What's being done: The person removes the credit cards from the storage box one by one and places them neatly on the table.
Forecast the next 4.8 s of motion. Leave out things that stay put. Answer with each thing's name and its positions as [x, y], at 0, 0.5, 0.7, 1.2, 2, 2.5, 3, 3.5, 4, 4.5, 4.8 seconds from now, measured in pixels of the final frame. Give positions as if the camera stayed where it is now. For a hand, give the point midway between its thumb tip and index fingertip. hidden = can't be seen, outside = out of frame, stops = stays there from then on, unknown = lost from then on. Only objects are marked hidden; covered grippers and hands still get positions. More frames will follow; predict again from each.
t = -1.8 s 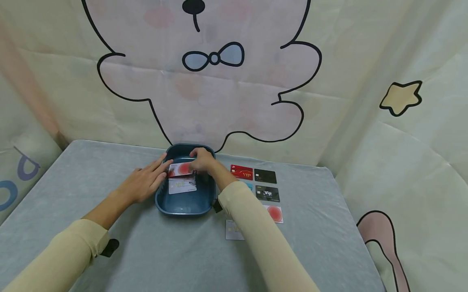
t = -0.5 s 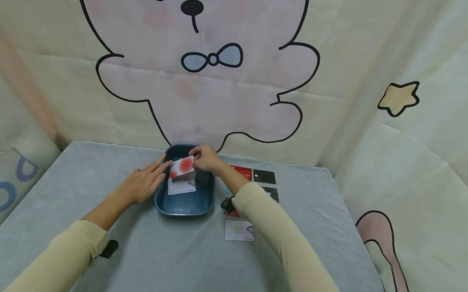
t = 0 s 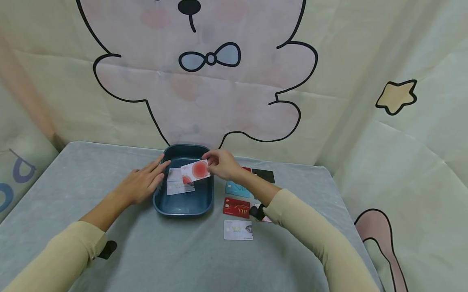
white card with red circles: [195, 171] [222, 190] [230, 198] [252, 214] [271, 231] [272, 233] [271, 233] [267, 235] stops
right hand: [207, 164] [233, 183] [243, 192] [264, 208] [283, 225] [283, 230] [283, 230] [271, 200] [234, 168] [210, 158] [203, 159]

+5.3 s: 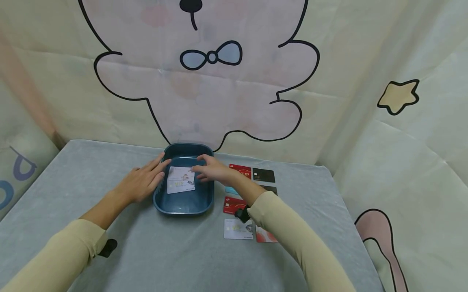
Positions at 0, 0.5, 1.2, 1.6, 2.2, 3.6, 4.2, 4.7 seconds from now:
pale pink floral card: [181, 174] [181, 175] [180, 172] [180, 171] [179, 169] [194, 169] [210, 186] [222, 222]
right hand: [196, 164] [193, 165] [187, 164] [188, 163] [187, 168] [202, 166] [221, 184] [234, 219]

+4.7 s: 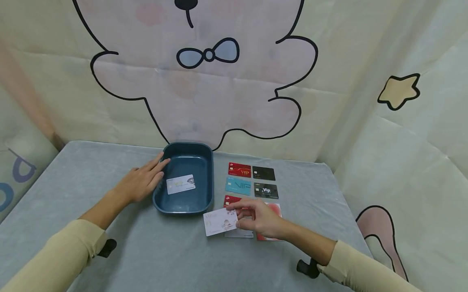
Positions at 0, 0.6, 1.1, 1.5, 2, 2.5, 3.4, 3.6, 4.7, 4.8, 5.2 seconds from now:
pale pink floral card: [221, 221] [237, 244] [239, 252] stops
right hand: [233, 218] [249, 240] [252, 250] [252, 254] [254, 251] [248, 218] [205, 163] [200, 161] [189, 169] stops

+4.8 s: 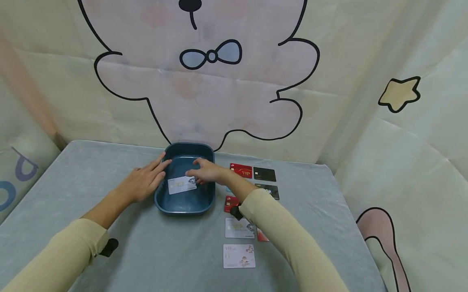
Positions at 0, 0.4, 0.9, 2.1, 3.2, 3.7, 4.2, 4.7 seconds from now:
white VIP card with diamond: [182, 185] [182, 185] [180, 184] [177, 183] [194, 182] [217, 198] [244, 221] [267, 241]
right hand: [191, 170] [191, 171] [189, 172] [186, 179] [204, 175] [229, 192] [256, 215] [279, 234]

